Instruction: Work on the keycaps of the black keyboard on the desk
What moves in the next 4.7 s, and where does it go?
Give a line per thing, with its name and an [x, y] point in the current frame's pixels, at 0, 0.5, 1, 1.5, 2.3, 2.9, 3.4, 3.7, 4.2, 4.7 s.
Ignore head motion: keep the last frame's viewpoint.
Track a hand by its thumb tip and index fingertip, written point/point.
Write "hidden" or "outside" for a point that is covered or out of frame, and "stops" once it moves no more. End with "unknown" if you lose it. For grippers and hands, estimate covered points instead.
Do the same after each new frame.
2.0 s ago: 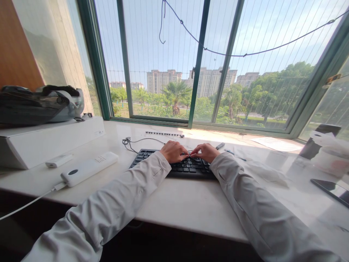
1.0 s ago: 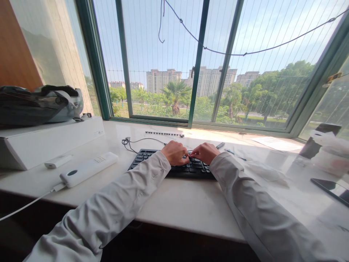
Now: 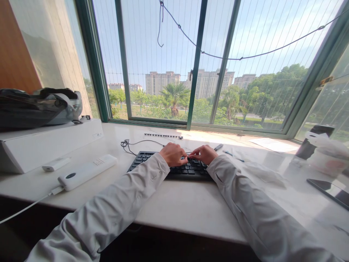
small black keycap: [181, 138] [181, 138] [181, 138] [181, 138] [181, 138] [181, 138] [182, 137] [182, 137] [187, 149] [192, 153]
left hand: [187, 159]/[185, 158] [188, 161]/[185, 160] [192, 160]/[184, 162] [182, 149]/[179, 152] [175, 145]/[171, 149] [182, 139]/[179, 139] [181, 139]/[178, 140] [182, 138]/[179, 140] [184, 149]/[181, 152] [187, 151]/[184, 152]
right hand: [189, 157]/[190, 156] [190, 158]/[190, 158] [192, 159]/[193, 162] [194, 152]/[194, 154] [197, 148]/[197, 151] [202, 149]/[202, 149] unknown

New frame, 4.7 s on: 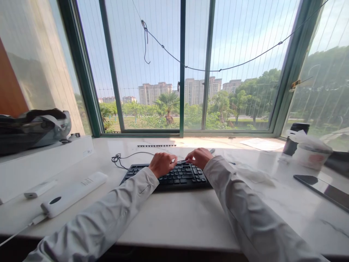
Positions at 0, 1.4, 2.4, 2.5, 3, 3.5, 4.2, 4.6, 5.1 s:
left hand: [178, 160]/[176, 161] [179, 170]/[186, 165] [182, 171]/[185, 171] [182, 171]/[185, 170] [171, 161]/[173, 160] [170, 161]/[172, 161] [172, 166]/[179, 165] [173, 168]/[181, 167] [172, 165]/[178, 165]
right hand: [187, 161]/[186, 160] [189, 166]/[188, 164] [189, 173]/[189, 170] [190, 171]/[190, 170] [192, 156]/[190, 158] [189, 160]/[184, 159] [190, 159]/[187, 161] [189, 160]/[187, 163] [188, 162]/[185, 165]

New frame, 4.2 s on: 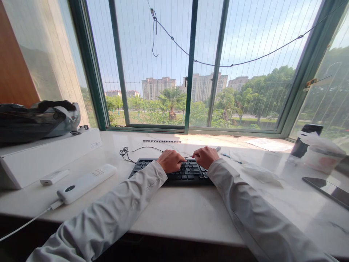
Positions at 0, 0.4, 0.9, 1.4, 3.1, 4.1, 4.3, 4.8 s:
small black keycap: [180, 142] [180, 142] [180, 142] [180, 142] [188, 139] [190, 148] [190, 147] [193, 155]
left hand: [180, 162]/[186, 161] [180, 164]/[187, 163] [180, 161]/[185, 161] [175, 155]/[179, 157] [190, 142]/[187, 141] [191, 150]/[190, 150] [192, 149]/[191, 148] [193, 155]/[193, 155]
right hand: [197, 156]/[193, 158] [196, 157]/[193, 160] [195, 159]/[191, 162] [200, 158]/[197, 159] [200, 153]/[198, 154] [192, 149]/[192, 147] [193, 148]/[193, 147] [195, 155]/[195, 155]

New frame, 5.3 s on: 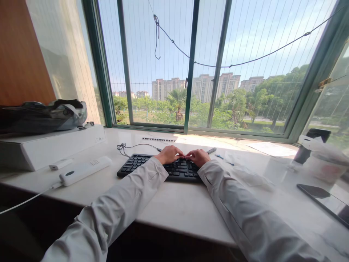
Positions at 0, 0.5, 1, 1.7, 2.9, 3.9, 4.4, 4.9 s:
left hand: [183, 157]/[184, 157] [183, 158]/[184, 157] [182, 158]/[180, 159] [180, 156]/[181, 158] [175, 154]/[175, 157] [174, 139]/[174, 138] [178, 141]/[178, 140] [180, 137]/[180, 136]
right hand: [186, 157]/[187, 157] [186, 158]/[186, 157] [187, 160]/[187, 161] [187, 158]/[188, 159] [190, 154]/[188, 153] [197, 156]/[196, 155] stops

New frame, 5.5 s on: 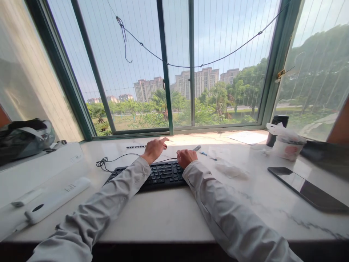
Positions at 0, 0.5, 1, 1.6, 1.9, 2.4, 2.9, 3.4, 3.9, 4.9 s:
small black keycap: [165, 146] [166, 156] [168, 159] [167, 158] [168, 158] [168, 159] [168, 160] [167, 160] [166, 156] [166, 163]
left hand: [165, 148]/[168, 141] [164, 157]/[168, 149] [163, 159]/[169, 149] [164, 158]/[168, 147] [164, 158]/[168, 148] [164, 159]/[169, 148] [163, 159]/[168, 149] [164, 160]/[168, 150] [164, 159]/[168, 152] [162, 163]/[166, 162]
right hand: [178, 155]/[179, 156] [170, 158]/[171, 157] [168, 160]/[169, 157] [168, 159]/[168, 157] [168, 159]/[169, 158] [168, 159]/[169, 158] [166, 160]/[168, 158] [166, 160]/[169, 160] [167, 158]/[170, 156] [167, 164]/[168, 163]

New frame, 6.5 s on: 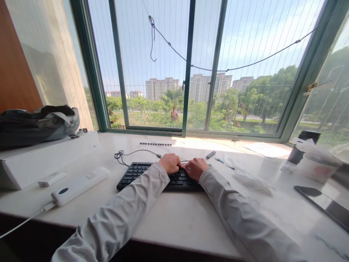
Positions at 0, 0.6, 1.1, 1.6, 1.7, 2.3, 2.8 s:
small black keycap: [171, 145] [171, 145] [171, 145] [173, 146] [173, 146] [176, 149] [178, 161]
left hand: [178, 167]/[182, 167] [169, 157]/[172, 158] [169, 144]/[170, 144] [176, 146]/[175, 143] [176, 145]/[175, 142] [177, 150]/[178, 148] [179, 164]/[182, 151]
right hand: [183, 167]/[185, 168] [185, 165]/[186, 167] [187, 165]/[188, 167] [185, 165]/[186, 163] [186, 162]/[187, 163] [186, 162]/[186, 163] [181, 162]/[182, 160]

